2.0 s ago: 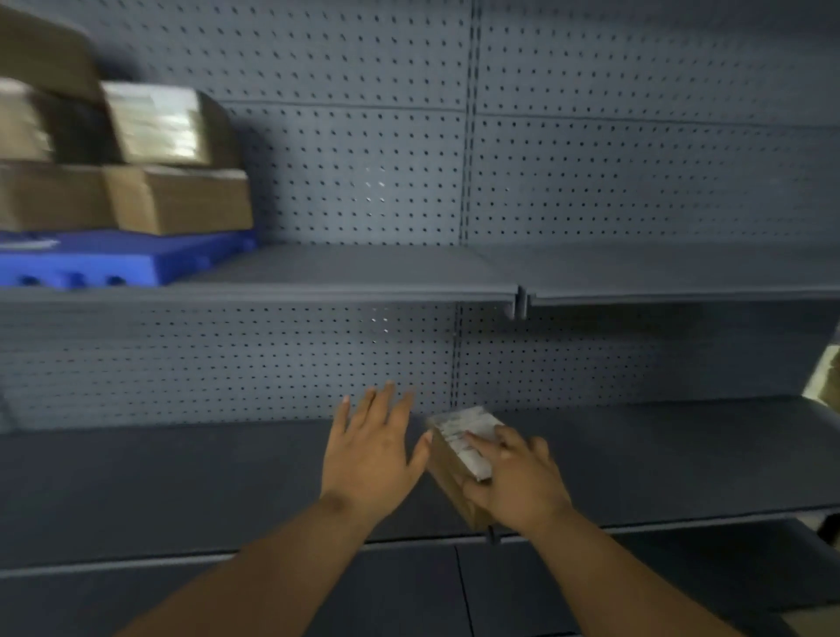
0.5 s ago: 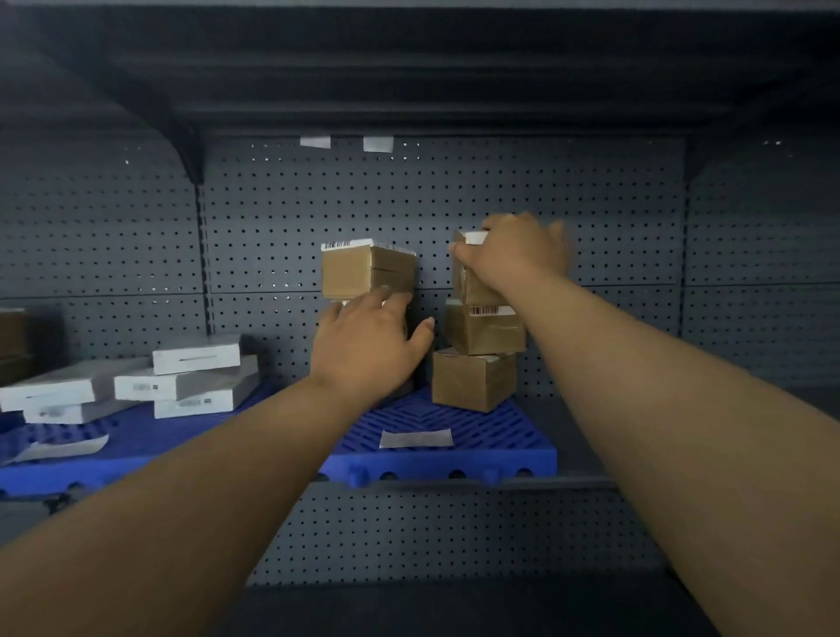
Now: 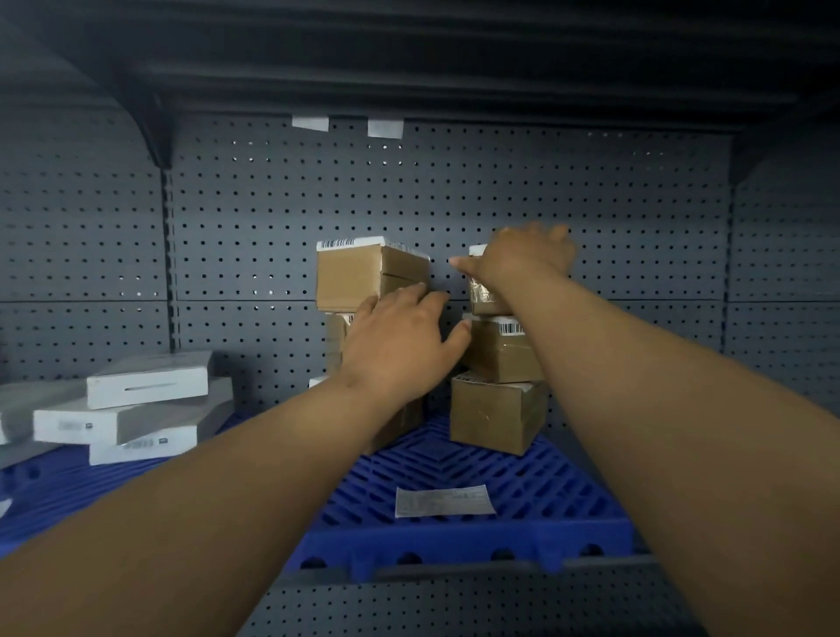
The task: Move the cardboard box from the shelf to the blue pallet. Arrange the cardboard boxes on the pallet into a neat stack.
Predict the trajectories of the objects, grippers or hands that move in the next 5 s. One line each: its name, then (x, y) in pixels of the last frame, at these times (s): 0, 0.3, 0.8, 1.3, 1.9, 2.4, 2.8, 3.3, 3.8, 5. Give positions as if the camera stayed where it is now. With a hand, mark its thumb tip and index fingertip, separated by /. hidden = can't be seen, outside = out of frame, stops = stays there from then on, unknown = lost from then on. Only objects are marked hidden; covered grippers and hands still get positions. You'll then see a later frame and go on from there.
small taped cardboard box: (488, 289) (478, 284) (460, 295) (460, 295) hidden hidden hidden hidden hidden hidden
left hand: (468, 314)/(445, 283) (461, 314)/(445, 283) (445, 320)/(432, 286) (246, 320)/(231, 268) outside outside outside outside outside outside
right hand: (453, 258)/(509, 240) (459, 257)/(509, 231) (432, 226)/(479, 189) (266, 253)/(313, 190) outside outside outside outside outside outside

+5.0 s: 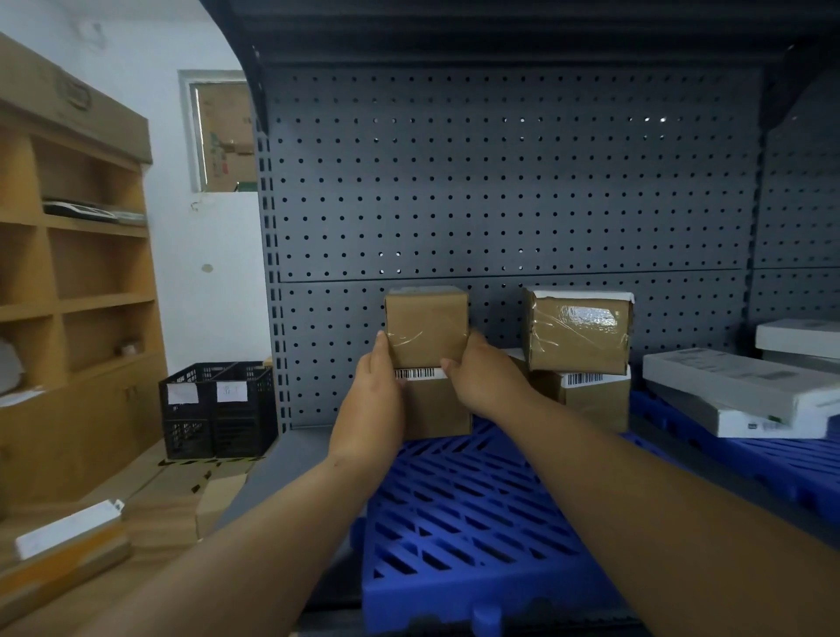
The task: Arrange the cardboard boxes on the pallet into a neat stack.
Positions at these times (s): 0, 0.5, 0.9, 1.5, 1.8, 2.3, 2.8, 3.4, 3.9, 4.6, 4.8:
cardboard box with barcode strip: (589, 399) (589, 399) (589, 399) (588, 404) (571, 404) (570, 399) stops
left hand: (391, 377)/(378, 321) (446, 344)/(422, 279) (568, 350)/(507, 291) (564, 369)/(532, 299) (537, 368)/(515, 302) (535, 373)/(517, 307) (536, 378)/(517, 309) (532, 373)/(516, 299) (620, 346)/(581, 278) outside/(767, 322) (829, 381)/(740, 364)
right hand: (442, 355)/(466, 330) (471, 309)/(486, 247) (586, 313)/(620, 242) (594, 336)/(593, 305) (583, 345)/(591, 308) (582, 351)/(607, 306) (579, 357)/(600, 310) (601, 326)/(622, 283) (661, 312)/(673, 261) outside outside/(839, 342)

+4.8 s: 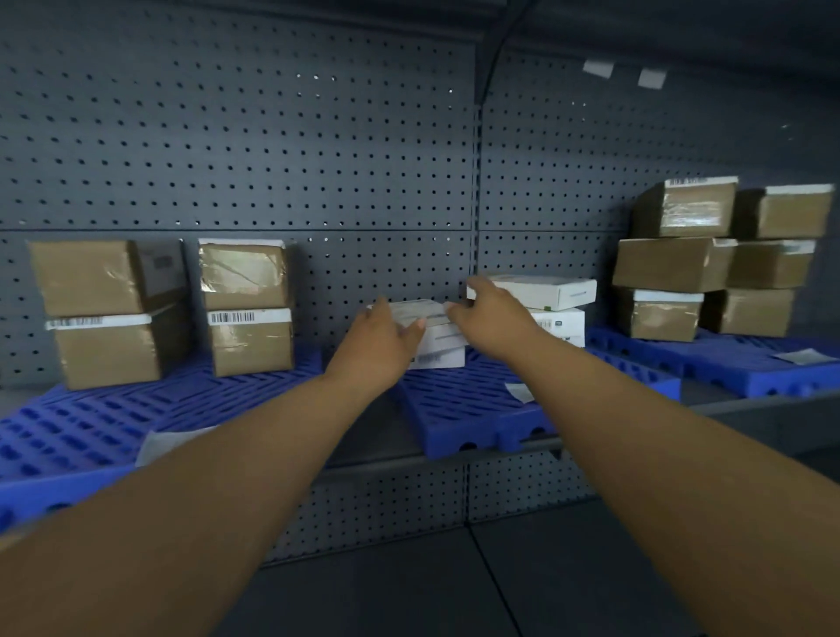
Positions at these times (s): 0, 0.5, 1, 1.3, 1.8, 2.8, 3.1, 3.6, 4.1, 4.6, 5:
flat white box: (541, 292) (541, 292) (541, 292) (541, 292) (541, 292) (541, 292) (541, 292) (541, 292) (541, 292) (516, 294) (516, 297)
left hand: (424, 316)/(391, 307) (419, 325)/(405, 319) (424, 326)/(405, 312) (425, 326)/(405, 305) (419, 330)/(392, 300) (416, 340)/(384, 297) (421, 341)/(382, 292) (417, 347)/(390, 290) (415, 340)/(406, 277) (533, 292)/(501, 261) (541, 283)/(509, 282)
right hand: (443, 300)/(465, 287) (432, 330)/(446, 313) (456, 331)/(460, 310) (460, 330)/(461, 310) (472, 335)/(459, 312) (471, 347)/(453, 297) (478, 346)/(449, 291) (473, 337)/(444, 294) (472, 333)/(448, 285) (561, 268)/(561, 237) (571, 269)/(569, 269)

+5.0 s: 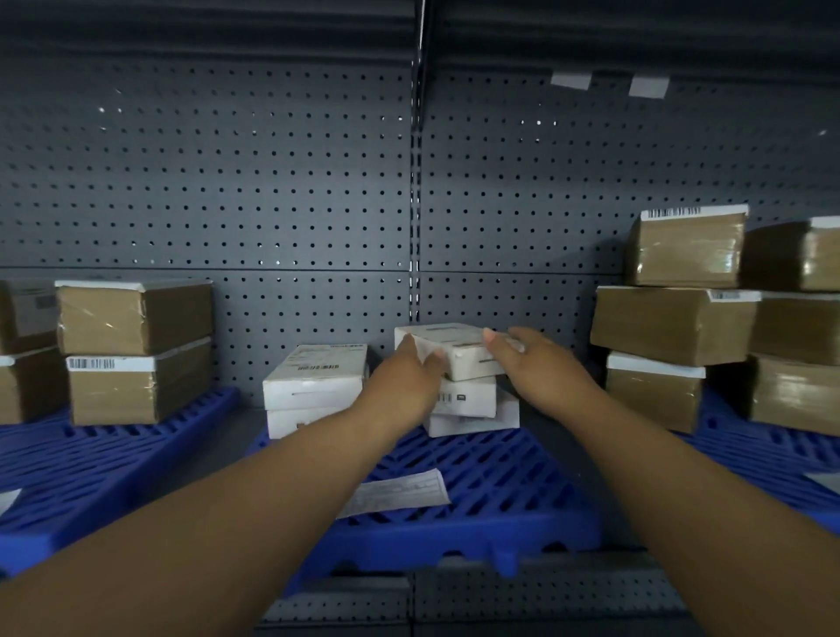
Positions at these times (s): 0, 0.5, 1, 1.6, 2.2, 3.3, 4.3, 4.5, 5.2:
flat white box: (459, 351) (466, 347) (464, 347) (470, 347) (470, 347) (468, 346) (479, 345) stops
flat white box: (465, 395) (470, 388) (469, 386) (472, 385) (470, 387) (469, 385) (484, 383) stops
left hand: (439, 342)/(420, 335) (451, 370)/(422, 326) (453, 394)/(406, 321) (456, 378)/(416, 315) (454, 386)/(414, 320) (444, 408)/(408, 318) (455, 358)/(411, 302) (504, 334)/(463, 265) (709, 305)/(625, 258)
right hand: (481, 325)/(505, 322) (480, 377)/(501, 315) (488, 379)/(502, 315) (502, 355)/(506, 316) (498, 370)/(510, 313) (496, 385)/(513, 310) (503, 343)/(514, 289) (531, 326)/(538, 262) (764, 260)/(798, 202)

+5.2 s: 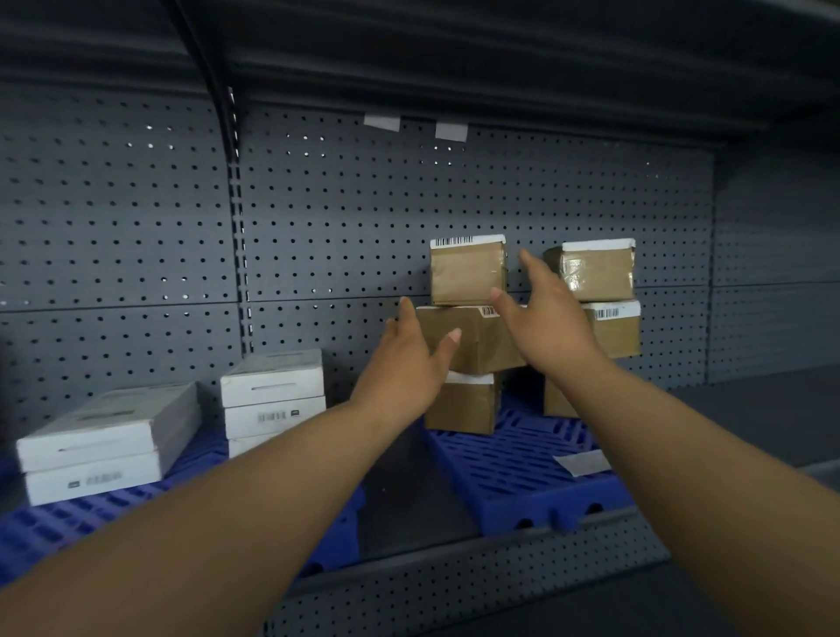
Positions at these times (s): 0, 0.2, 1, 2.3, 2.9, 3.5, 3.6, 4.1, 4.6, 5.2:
cardboard box with white label edge: (463, 402) (463, 402) (463, 402) (478, 401) (484, 398) (496, 383) stops
left hand: (458, 324)/(404, 286) (488, 307)/(421, 279) (438, 309)/(427, 271) (453, 348)/(421, 315) (443, 352)/(425, 323) (452, 350)/(426, 321) (457, 336)/(426, 311) (460, 303)/(454, 277) (464, 311)/(441, 277) (473, 340)/(428, 316)
right hand: (494, 284)/(519, 236) (491, 284)/(514, 252) (485, 277)/(487, 276) (481, 379)/(497, 312) (486, 373)/(499, 310) (475, 333)/(509, 301) (484, 305)/(521, 285) (504, 277)/(490, 278) (501, 293)/(488, 284) (490, 323)/(497, 316)

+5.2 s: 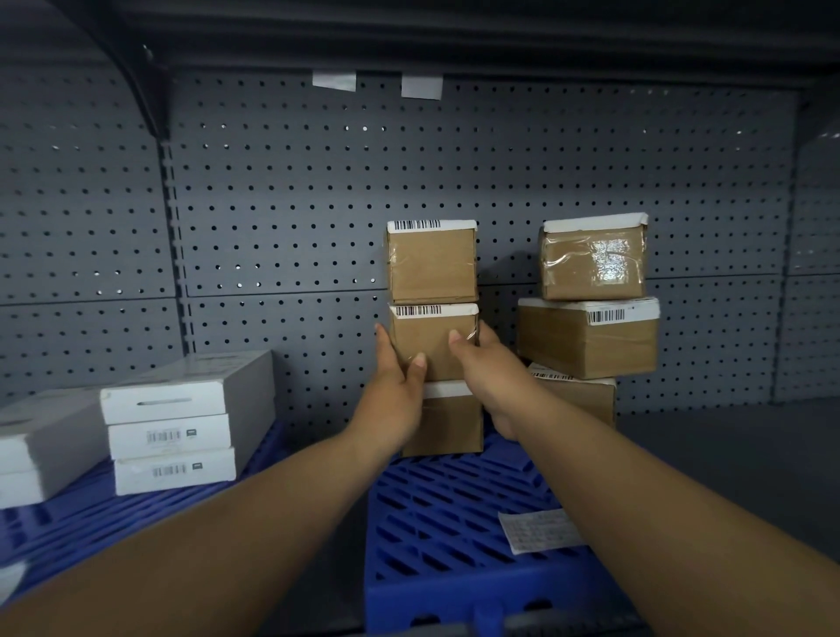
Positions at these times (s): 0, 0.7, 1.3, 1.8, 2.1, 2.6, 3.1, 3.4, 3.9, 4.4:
cardboard box with barcode label: (592, 338) (592, 338) (592, 338) (639, 339) (644, 338) (616, 340) (596, 337) stops
brown cardboard box: (585, 397) (585, 397) (585, 397) (585, 397) (585, 397) (585, 397) (588, 415) (596, 414) stops
long cardboard box with barcode strip: (434, 341) (426, 341) (414, 342) stops
left hand: (421, 348)/(375, 316) (419, 349)/(366, 315) (540, 296)/(496, 238) (585, 277)/(559, 266) (600, 288)/(579, 264) (574, 283)/(542, 265) (570, 318)/(526, 307) (575, 348)/(515, 310) (569, 360)/(519, 310) (563, 355)/(522, 313)
right hand: (450, 325)/(469, 315) (441, 326)/(475, 310) (566, 258)/(612, 200) (617, 254)/(622, 257) (621, 255)/(615, 264) (598, 291)/(612, 266) (569, 347)/(595, 308) (581, 380)/(587, 315) (580, 369)/(582, 314) (580, 368)/(585, 318)

